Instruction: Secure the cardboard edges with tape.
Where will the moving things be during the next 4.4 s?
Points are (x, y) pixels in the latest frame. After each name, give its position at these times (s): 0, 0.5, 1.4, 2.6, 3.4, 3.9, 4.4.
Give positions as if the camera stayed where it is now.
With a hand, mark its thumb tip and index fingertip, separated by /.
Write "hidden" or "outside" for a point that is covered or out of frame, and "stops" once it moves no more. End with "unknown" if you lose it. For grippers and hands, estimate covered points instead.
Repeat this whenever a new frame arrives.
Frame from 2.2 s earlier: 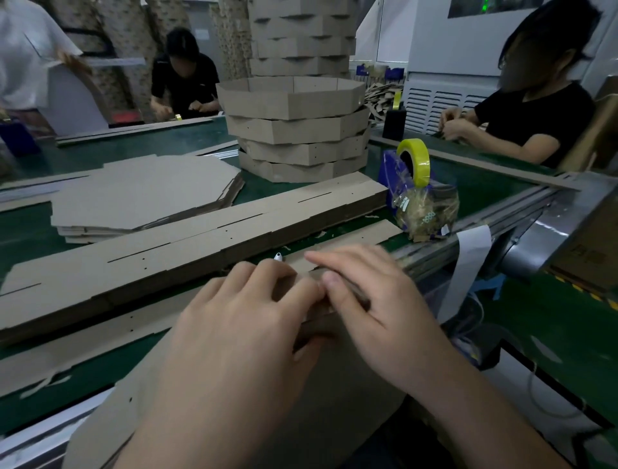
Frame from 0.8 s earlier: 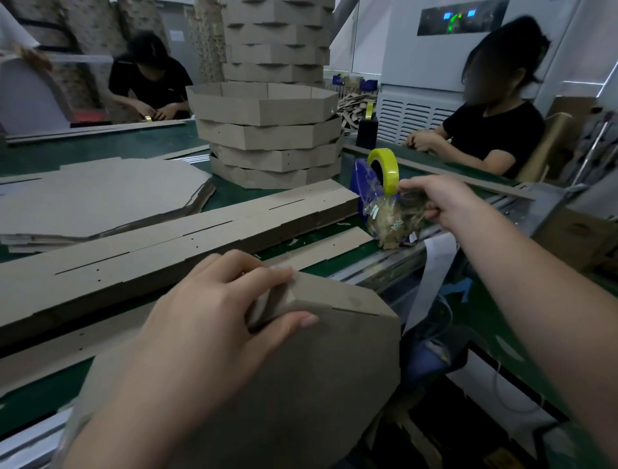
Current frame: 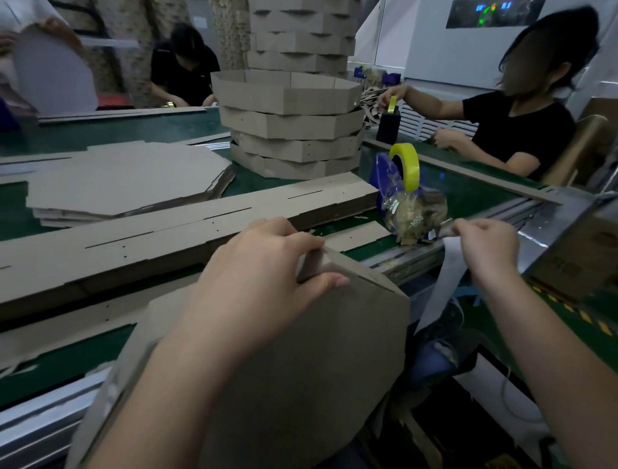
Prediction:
octagonal cardboard tray: (285, 363) (284, 368) (287, 367) (306, 353) (304, 349) (314, 352) (306, 354)
piece of clear tape: (443, 230) (318, 247) (322, 261) hidden hidden hidden hidden
piece of clear tape: hidden hidden hidden hidden (435, 214) (405, 230) (316, 238)
left hand: (351, 275)/(331, 241) (338, 282)/(319, 227) (339, 290)/(313, 277) (344, 284)/(304, 270) (347, 280)/(305, 267) (346, 293)/(318, 278) (338, 293)/(314, 274)
right hand: (455, 227)/(455, 242) (339, 242)/(349, 259) (333, 269)/(377, 284) (439, 176)/(435, 175) (439, 210)/(436, 222) (406, 223)/(407, 234) (332, 234)/(346, 249)

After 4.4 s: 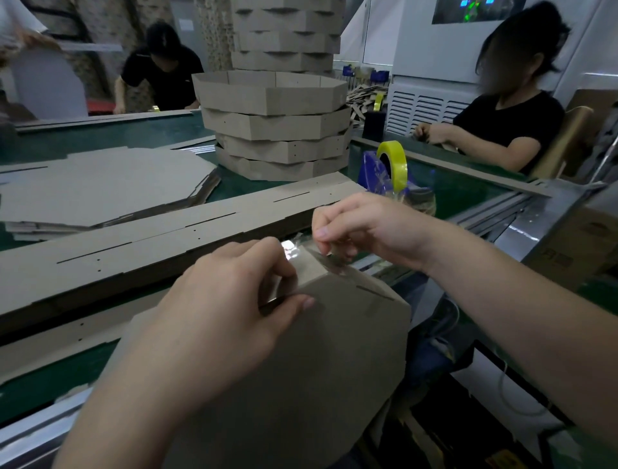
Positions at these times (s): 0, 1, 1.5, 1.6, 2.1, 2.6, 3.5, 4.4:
octagonal cardboard tray: (285, 372) (289, 379) (280, 377) (281, 375) (335, 350) (341, 356) (360, 358) (360, 363)
piece of clear tape: (297, 245) (301, 258) hidden hidden hidden hidden hidden hidden
left hand: (318, 305)/(294, 285) (315, 307)/(300, 264) (306, 305)/(287, 231) (311, 303)/(288, 234) (349, 290)/(344, 242) (359, 306)/(355, 251) (388, 307)/(383, 224) (412, 294)/(415, 267)
right hand: (315, 240)/(328, 256) (306, 256)/(343, 274) (341, 324)/(324, 281) (343, 322)/(328, 277) (417, 225)/(388, 237) (417, 232)/(385, 260) (431, 240)/(425, 258) (413, 225)/(387, 250)

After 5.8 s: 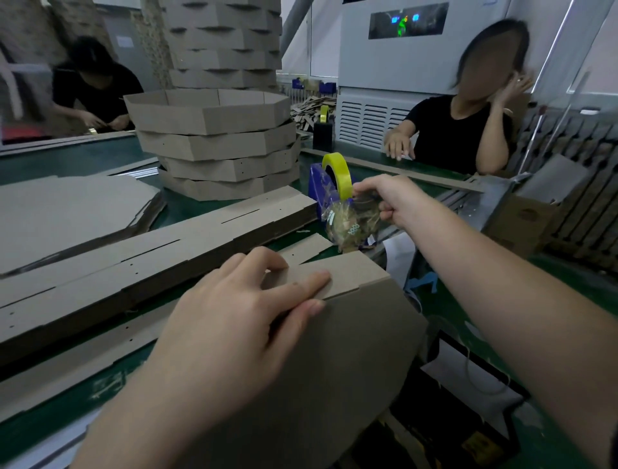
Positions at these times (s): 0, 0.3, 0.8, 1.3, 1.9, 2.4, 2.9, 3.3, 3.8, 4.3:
octagonal cardboard tray: (299, 372) (299, 372) (300, 373) (296, 375) (298, 387) (295, 388) (305, 400) (300, 392) (326, 380) (297, 369)
piece of clear tape: hidden hidden (362, 203) (380, 234) (325, 302) (324, 307) (329, 315) hidden hidden hidden
left hand: (315, 299)/(326, 278) (315, 300)/(326, 279) (313, 296)/(325, 276) (317, 299)/(321, 277) (310, 312)/(316, 287) (311, 314)/(332, 300) (332, 295)/(307, 317) (305, 348)/(293, 303) (349, 324)/(335, 277) (303, 313)/(309, 258)
right hand: (353, 191)/(356, 196) (357, 190)/(355, 190) (372, 198)/(379, 204) (387, 224)/(383, 233) (331, 302)/(322, 318) (337, 323)/(314, 331) (352, 325)/(316, 357) (375, 297)/(359, 252) (425, 280)/(394, 273) (394, 268)/(372, 254)

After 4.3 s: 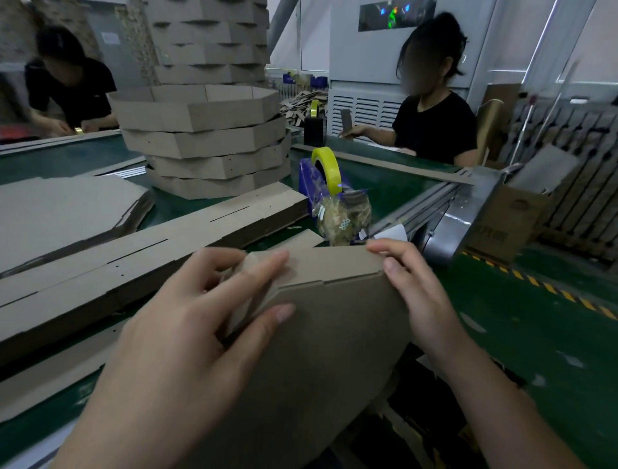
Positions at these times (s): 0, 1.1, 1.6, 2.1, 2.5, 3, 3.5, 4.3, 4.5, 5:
octagonal cardboard tray: (285, 367) (265, 372) (251, 371) (244, 374) (241, 373) (232, 376) (229, 384) (230, 387) (242, 396) (243, 401)
piece of clear tape: hidden hidden (357, 208) (292, 208) (268, 223) (284, 203) (272, 277) (268, 287) (270, 288) hidden
left hand: (287, 311)/(294, 254) (292, 285)/(304, 262) (271, 276)/(287, 250) (259, 276)/(273, 248) (255, 279)/(271, 247) (251, 278)/(269, 249) (252, 289)/(273, 255) (254, 275)/(280, 260) (280, 262)/(252, 275) (285, 294)/(264, 277)
right hand: (383, 262)/(361, 249) (347, 183)/(349, 182) (363, 205)/(369, 216) (297, 215)/(291, 204) (271, 234)/(267, 223) (287, 209)/(283, 203) (280, 275)/(273, 296) (281, 291)/(266, 307) (271, 293)/(260, 316) (314, 284)/(314, 320)

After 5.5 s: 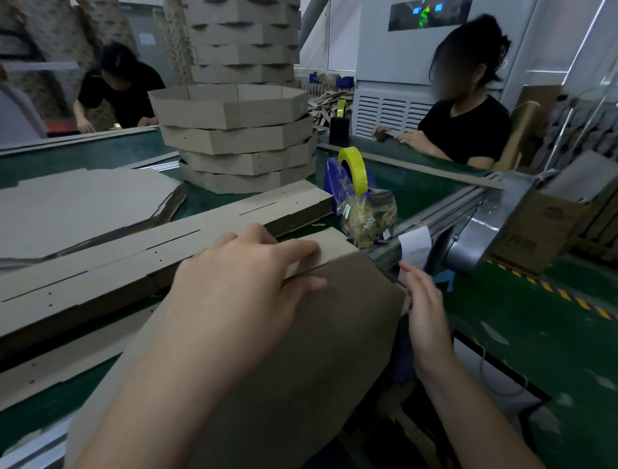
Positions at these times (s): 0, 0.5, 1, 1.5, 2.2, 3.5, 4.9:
octagonal cardboard tray: (285, 363) (280, 349) (271, 353) (268, 358) (272, 356) (276, 359) (278, 367)
piece of clear tape: hidden hidden hidden hidden hidden (375, 220) (304, 282)
left hand: (333, 265)/(319, 231) (270, 295)/(264, 243) (313, 253)/(322, 235) (303, 253)/(313, 238) (305, 264)/(319, 240) (305, 271)/(304, 249) (311, 263)/(295, 277)
right hand: (407, 270)/(391, 260) (379, 244)/(370, 229) (346, 234)/(332, 224) (325, 226)/(319, 238) (382, 177)/(379, 195) (379, 218)/(374, 216) (303, 297)/(292, 311)

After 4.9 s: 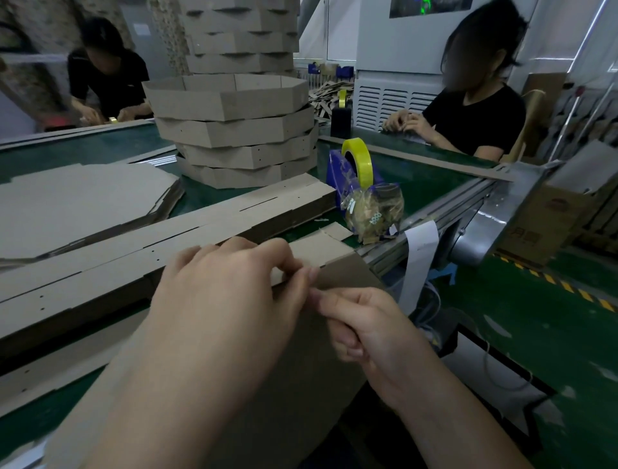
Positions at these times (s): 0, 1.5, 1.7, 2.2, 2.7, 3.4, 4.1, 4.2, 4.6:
octagonal cardboard tray: (285, 377) (310, 376) (304, 374) (313, 366) (314, 361) (315, 358) (314, 366) (314, 366) (308, 369)
piece of clear tape: hidden hidden hidden hidden (398, 203) (363, 220) (324, 272) (328, 269) (324, 273)
left hand: (319, 265)/(301, 278) (337, 308)/(316, 273) (328, 303)/(310, 270) (336, 299)/(317, 270) (335, 295)/(318, 269) (335, 293)/(310, 271) (336, 310)/(326, 276) (334, 308)/(326, 284) (325, 303)/(313, 289)
right hand: (310, 300)/(298, 315) (346, 198)/(330, 205) (401, 165)/(394, 177) (378, 175)/(376, 178) (401, 197)/(409, 208) (359, 213)/(369, 226) (346, 264)/(358, 271) (341, 267)/(359, 277) (339, 278)/(380, 287)

